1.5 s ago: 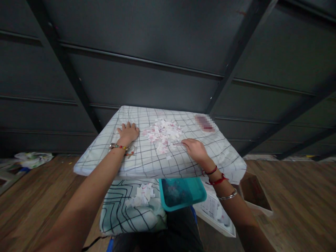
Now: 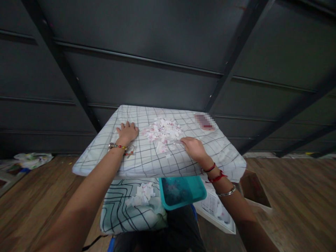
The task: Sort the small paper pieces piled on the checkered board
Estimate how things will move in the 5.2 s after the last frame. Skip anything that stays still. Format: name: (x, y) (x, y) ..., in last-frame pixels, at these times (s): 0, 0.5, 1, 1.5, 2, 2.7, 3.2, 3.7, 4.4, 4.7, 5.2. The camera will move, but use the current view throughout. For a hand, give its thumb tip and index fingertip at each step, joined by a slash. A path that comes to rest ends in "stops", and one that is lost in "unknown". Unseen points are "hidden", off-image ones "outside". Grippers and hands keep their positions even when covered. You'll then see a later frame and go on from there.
metal tweezers: (177, 142) (177, 149) (177, 148) (178, 147) (180, 143) (177, 144) (174, 148) (178, 148) (177, 145) (173, 152) (171, 155)
right hand: (183, 142)/(181, 143) (183, 150)/(179, 152) (185, 149)/(181, 150) (186, 148)/(182, 149) (187, 145)/(182, 145) (184, 146)/(180, 146) (181, 148)/(177, 150) (187, 148)/(183, 150) (184, 147)/(181, 146) (179, 153)/(176, 154) (178, 158)/(174, 159)

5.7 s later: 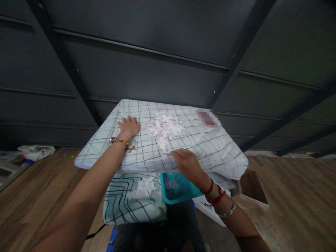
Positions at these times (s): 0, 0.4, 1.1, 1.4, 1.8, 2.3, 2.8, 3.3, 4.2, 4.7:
metal tweezers: (169, 154) (176, 149) (166, 151) (163, 155) (163, 156) (147, 166) (171, 145) (167, 148) (168, 156) (171, 152)
small white paper piece: (164, 155) (163, 157) (163, 157) (161, 157) (160, 160) (144, 170) hidden hidden hidden hidden
right hand: (176, 157)/(171, 158) (183, 153)/(178, 152) (172, 156)/(167, 154) (171, 159)/(166, 159) (171, 161)/(165, 159) (153, 171)/(148, 169) (177, 146)/(173, 145) (174, 150)/(168, 149) (177, 158)/(171, 159) (179, 153)/(174, 154)

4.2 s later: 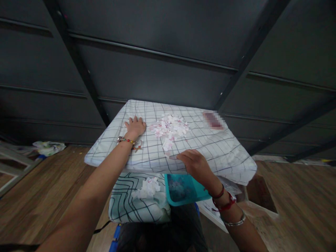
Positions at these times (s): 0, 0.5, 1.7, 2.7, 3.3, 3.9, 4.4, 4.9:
metal tweezers: (174, 157) (176, 153) (162, 161) (172, 155) (175, 149) (170, 149) (162, 159) (162, 163)
small white paper piece: (168, 155) (169, 154) (154, 164) hidden hidden hidden hidden hidden
small white paper piece: hidden hidden hidden (169, 151) (169, 151) (167, 150) (159, 159) (156, 167)
right hand: (182, 159)/(177, 160) (185, 154)/(179, 156) (171, 165)/(164, 163) (179, 157)/(174, 157) (183, 150)/(176, 151) (177, 151)/(171, 152) (170, 159)/(166, 160) (170, 165)/(164, 166)

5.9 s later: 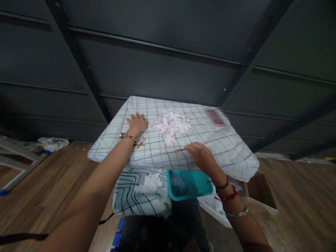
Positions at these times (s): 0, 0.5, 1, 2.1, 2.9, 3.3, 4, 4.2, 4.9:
metal tweezers: (182, 149) (181, 152) (188, 137) (175, 138) (179, 142) (174, 140) (178, 147) (172, 141) (173, 145)
right hand: (189, 149)/(184, 150) (187, 150)/(183, 153) (194, 137)/(190, 138) (182, 140)/(176, 140) (187, 141)/(182, 144) (182, 140)/(177, 143) (185, 146)/(181, 149) (179, 143)/(175, 145) (180, 144)/(176, 147)

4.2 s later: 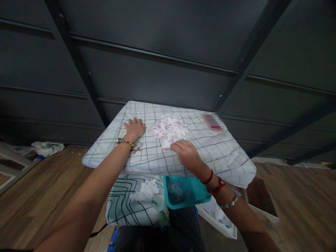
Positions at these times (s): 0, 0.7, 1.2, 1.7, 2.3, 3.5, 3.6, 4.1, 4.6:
metal tweezers: (169, 147) (170, 151) (172, 146) (177, 151) (177, 151) (180, 146) stops
right hand: (177, 148)/(173, 151) (178, 150)/(174, 153) (180, 147)/(176, 149) (185, 152)/(179, 154) (185, 150)/(180, 153) (186, 145)/(180, 147) stops

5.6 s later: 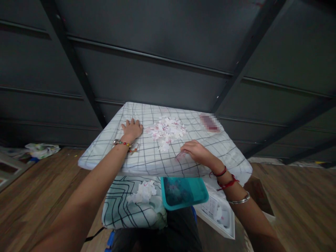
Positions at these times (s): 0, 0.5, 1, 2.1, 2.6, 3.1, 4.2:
metal tweezers: (180, 153) (179, 153) (181, 160) (186, 169) (171, 142) (169, 143) (174, 152)
small pink paper piece: (180, 157) (179, 157) (181, 164) (185, 174) hidden hidden hidden
right hand: (185, 150)/(181, 154) (185, 152)/(181, 155) (188, 159)/(183, 162) (193, 168)/(187, 170) (176, 142)/(172, 143) (176, 144)/(171, 144) (184, 151)/(177, 154)

